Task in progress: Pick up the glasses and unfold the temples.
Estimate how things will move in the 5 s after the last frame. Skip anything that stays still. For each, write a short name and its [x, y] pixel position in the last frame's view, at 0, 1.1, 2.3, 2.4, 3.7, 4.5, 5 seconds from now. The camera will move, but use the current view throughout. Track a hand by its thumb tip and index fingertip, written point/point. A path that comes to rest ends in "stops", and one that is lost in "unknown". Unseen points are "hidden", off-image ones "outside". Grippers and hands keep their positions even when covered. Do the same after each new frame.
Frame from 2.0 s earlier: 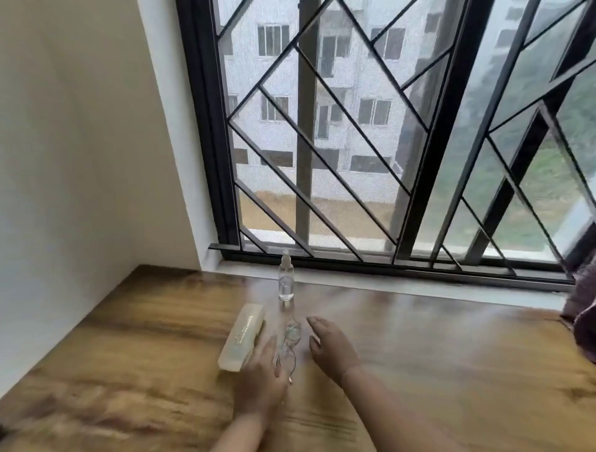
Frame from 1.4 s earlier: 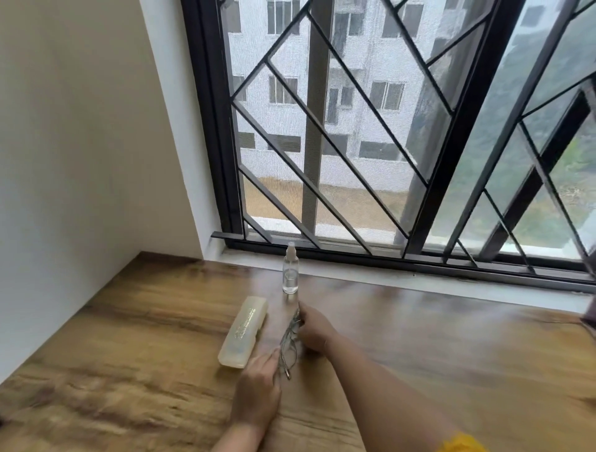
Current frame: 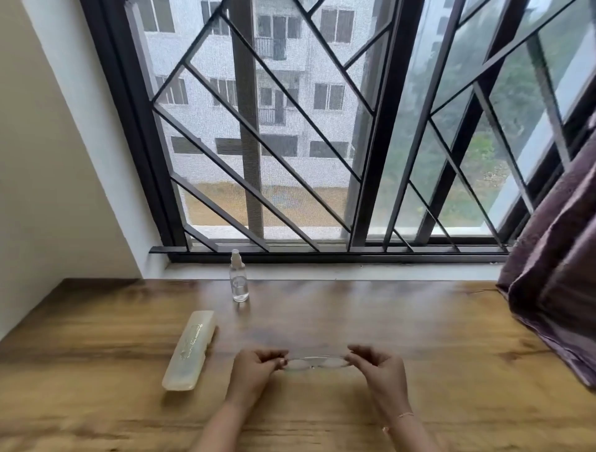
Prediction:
clear-framed glasses: [315, 363] [307, 355] [316, 354] [317, 356] [313, 362] [312, 373] [310, 374]
left hand: [279, 366]/[288, 356] [289, 366]/[295, 364] [281, 359]/[291, 354] [282, 360]/[294, 359] [282, 344]/[276, 353] [283, 357]/[276, 367] [281, 358]/[274, 365]
right hand: [345, 359]/[347, 351] [319, 368]/[319, 365] [348, 353]/[347, 345] [350, 351]/[348, 344] [348, 358]/[348, 359] [346, 367]/[348, 372] [344, 341]/[351, 345]

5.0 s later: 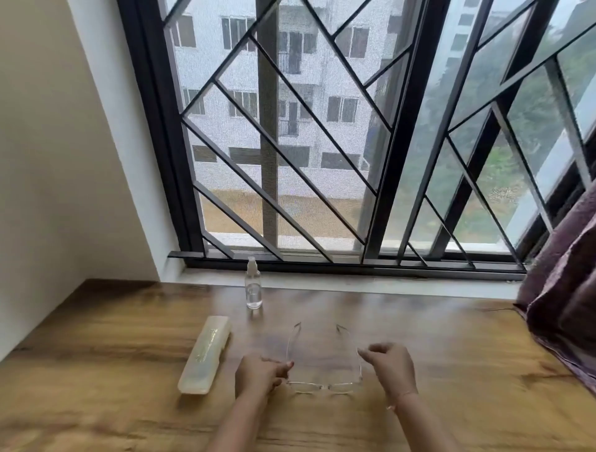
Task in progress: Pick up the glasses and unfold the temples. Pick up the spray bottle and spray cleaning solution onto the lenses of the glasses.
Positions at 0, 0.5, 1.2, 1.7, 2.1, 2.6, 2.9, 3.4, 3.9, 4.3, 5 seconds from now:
clear-framed glasses: [324, 385] [324, 385] [324, 385] [324, 385] [324, 385] [324, 385] [324, 385] [332, 312] [344, 261] [345, 264] [334, 259]
small clear spray bottle: [253, 286] [252, 278] [341, 283] [413, 367] [410, 369] [411, 366] [411, 366] [411, 366] [411, 366] [409, 370] [444, 370]
left hand: [294, 367]/[287, 374] [263, 295]/[241, 279] [336, 300]/[340, 280] [401, 381]/[422, 372] [399, 386]/[401, 359] [270, 380]/[296, 361] [288, 404]/[295, 389] [294, 312]/[296, 303] [302, 258]/[305, 250] [303, 259]/[307, 254] [291, 256]/[298, 250]
right hand: [357, 353]/[364, 358] [264, 297]/[272, 278] [340, 288]/[331, 285] [416, 359]/[401, 363] [405, 363]/[409, 360] [377, 405]/[356, 376] [361, 404]/[350, 386] [375, 318]/[367, 321] [415, 350]/[440, 329] [386, 368]/[412, 329] [395, 347]/[440, 257]

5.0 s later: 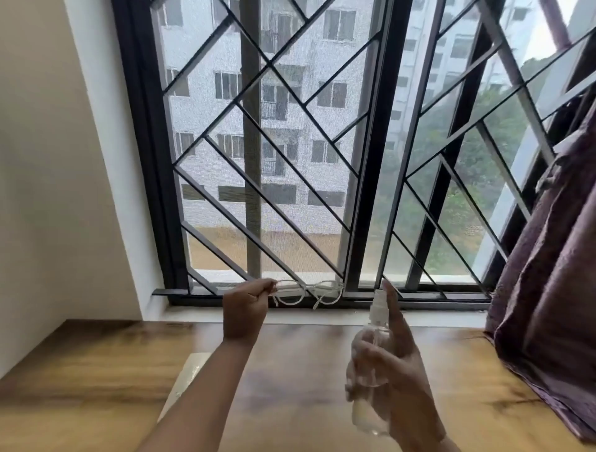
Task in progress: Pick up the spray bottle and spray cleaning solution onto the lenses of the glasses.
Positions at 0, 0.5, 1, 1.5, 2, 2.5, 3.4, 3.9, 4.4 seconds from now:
clear-framed glasses: [309, 291] [310, 271] [319, 269] [318, 270] [315, 272] [314, 273] [298, 264] [303, 266] [300, 280]
small clear spray bottle: [374, 368] [345, 312] [405, 311] [421, 323] [394, 406] [387, 399] [387, 399] [387, 399] hidden
left hand: [270, 288]/[276, 283] [272, 267]/[279, 263] [278, 263]/[284, 258] [276, 265]/[284, 260] [275, 267]/[281, 262] [269, 267]/[276, 260] [313, 290]/[315, 281] [330, 291]/[325, 286] [254, 295]/[259, 284]
right hand: [353, 363]/[390, 284] [332, 315]/[347, 262] [394, 311]/[428, 255] [387, 312]/[437, 283] [359, 400]/[396, 380] [399, 353]/[410, 349] [315, 295]/[313, 279] [320, 295]/[321, 289] [341, 301]/[337, 297]

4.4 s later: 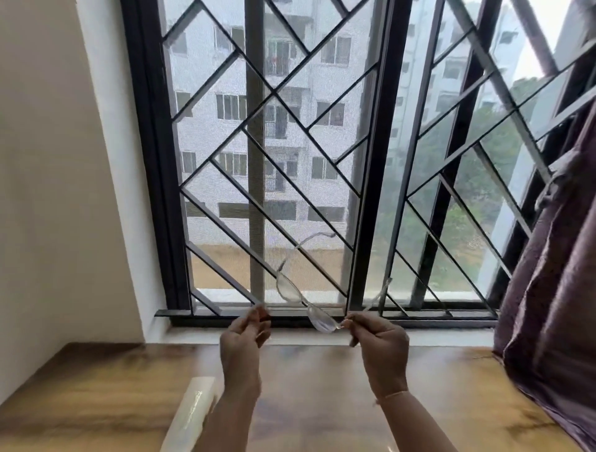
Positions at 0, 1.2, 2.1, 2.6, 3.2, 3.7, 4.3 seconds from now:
clear-framed glasses: [306, 302] [316, 312] [317, 311] [314, 305] [320, 310] [312, 308] [310, 313]
small clear spray bottle: hidden [407, 432] [337, 353] [352, 366] [338, 363] [416, 395] [408, 423]
left hand: [260, 317]/[264, 306] [278, 311]/[284, 302] [278, 306]/[283, 299] [275, 304]/[279, 293] [281, 306]/[286, 300] [273, 303]/[277, 295] [271, 308]/[276, 300]
right hand: [348, 323]/[344, 319] [376, 450]/[404, 391] [324, 373]/[332, 300] [328, 383]/[351, 311] [321, 385]/[326, 315] [381, 380]/[421, 356] [387, 417]/[407, 393]

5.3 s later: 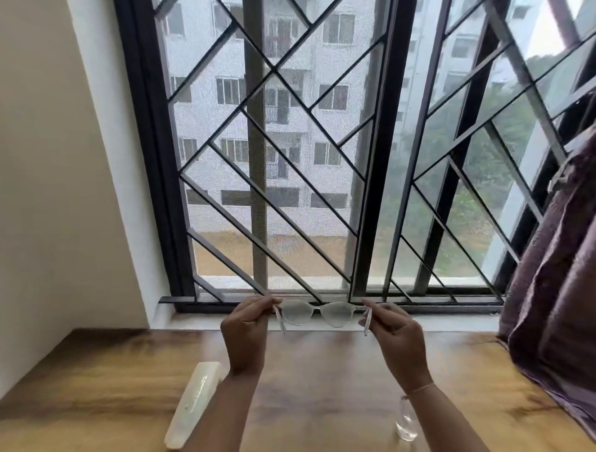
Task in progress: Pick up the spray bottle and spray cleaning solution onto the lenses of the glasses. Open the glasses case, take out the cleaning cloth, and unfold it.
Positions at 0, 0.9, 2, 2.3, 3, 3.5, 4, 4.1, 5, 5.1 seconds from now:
clear-framed glasses: [318, 311] [327, 348] [316, 412] [316, 413] [296, 418] stops
translucent cream glasses case: [195, 404] [195, 404] [195, 404] [195, 404] [187, 410] [174, 415] [174, 406] [174, 406] [167, 411] [167, 411]
left hand: [272, 306]/[278, 298] [342, 373]/[343, 371] [285, 396]/[284, 401] [287, 402]/[280, 404] [231, 385]/[212, 373] [212, 447]/[152, 426] [209, 441]/[155, 419] [209, 437]/[153, 419] [217, 444]/[144, 428] [216, 442]/[139, 428]
right hand: [360, 320]/[361, 297] [335, 386]/[338, 392] [350, 405]/[343, 406] [350, 406]/[343, 406] [274, 365]/[280, 358] [209, 394]/[186, 379] [207, 392]/[198, 384] [214, 400]/[209, 398] [182, 372]/[160, 375] [186, 372]/[163, 364]

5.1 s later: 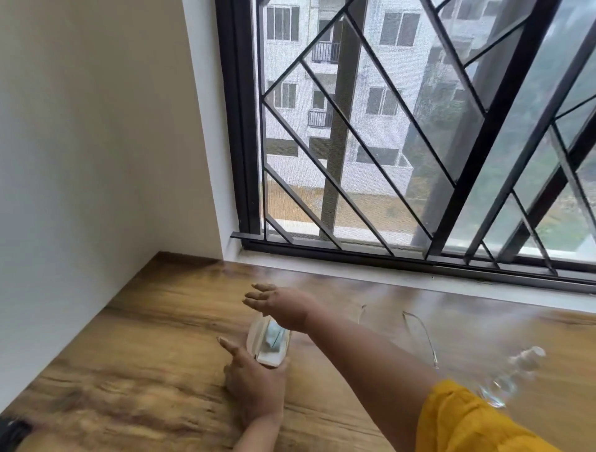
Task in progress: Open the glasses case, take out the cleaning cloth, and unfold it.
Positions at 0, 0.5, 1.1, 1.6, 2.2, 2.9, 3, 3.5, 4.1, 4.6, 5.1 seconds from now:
translucent cream glasses case: [269, 336] [268, 330] [270, 330] [269, 326] [267, 325] [258, 324] [258, 324] [263, 327] stops
light green cleaning cloth: [275, 336] [273, 331] [284, 310] [303, 322] [309, 323] [312, 323] [313, 322] [328, 314] [410, 307] [430, 305] [425, 306]
left hand: [296, 369]/[228, 344] [296, 370]/[229, 343] [298, 368]/[232, 342] [298, 369]/[238, 345] [297, 369]/[239, 343] [293, 367]/[237, 345] [292, 368]/[236, 345] [292, 337]/[244, 329] [397, 286]/[408, 302] [419, 270]/[416, 277] [423, 256]/[422, 264]
right hand: [267, 303]/[245, 293] [277, 348]/[273, 345] [292, 312]/[290, 307] [308, 326]/[306, 325] [314, 328]/[312, 324] [317, 329]/[314, 324] [318, 327]/[316, 322] [333, 318]/[333, 315] [415, 303]/[411, 302] [450, 294]/[449, 292] [421, 287]/[430, 263]

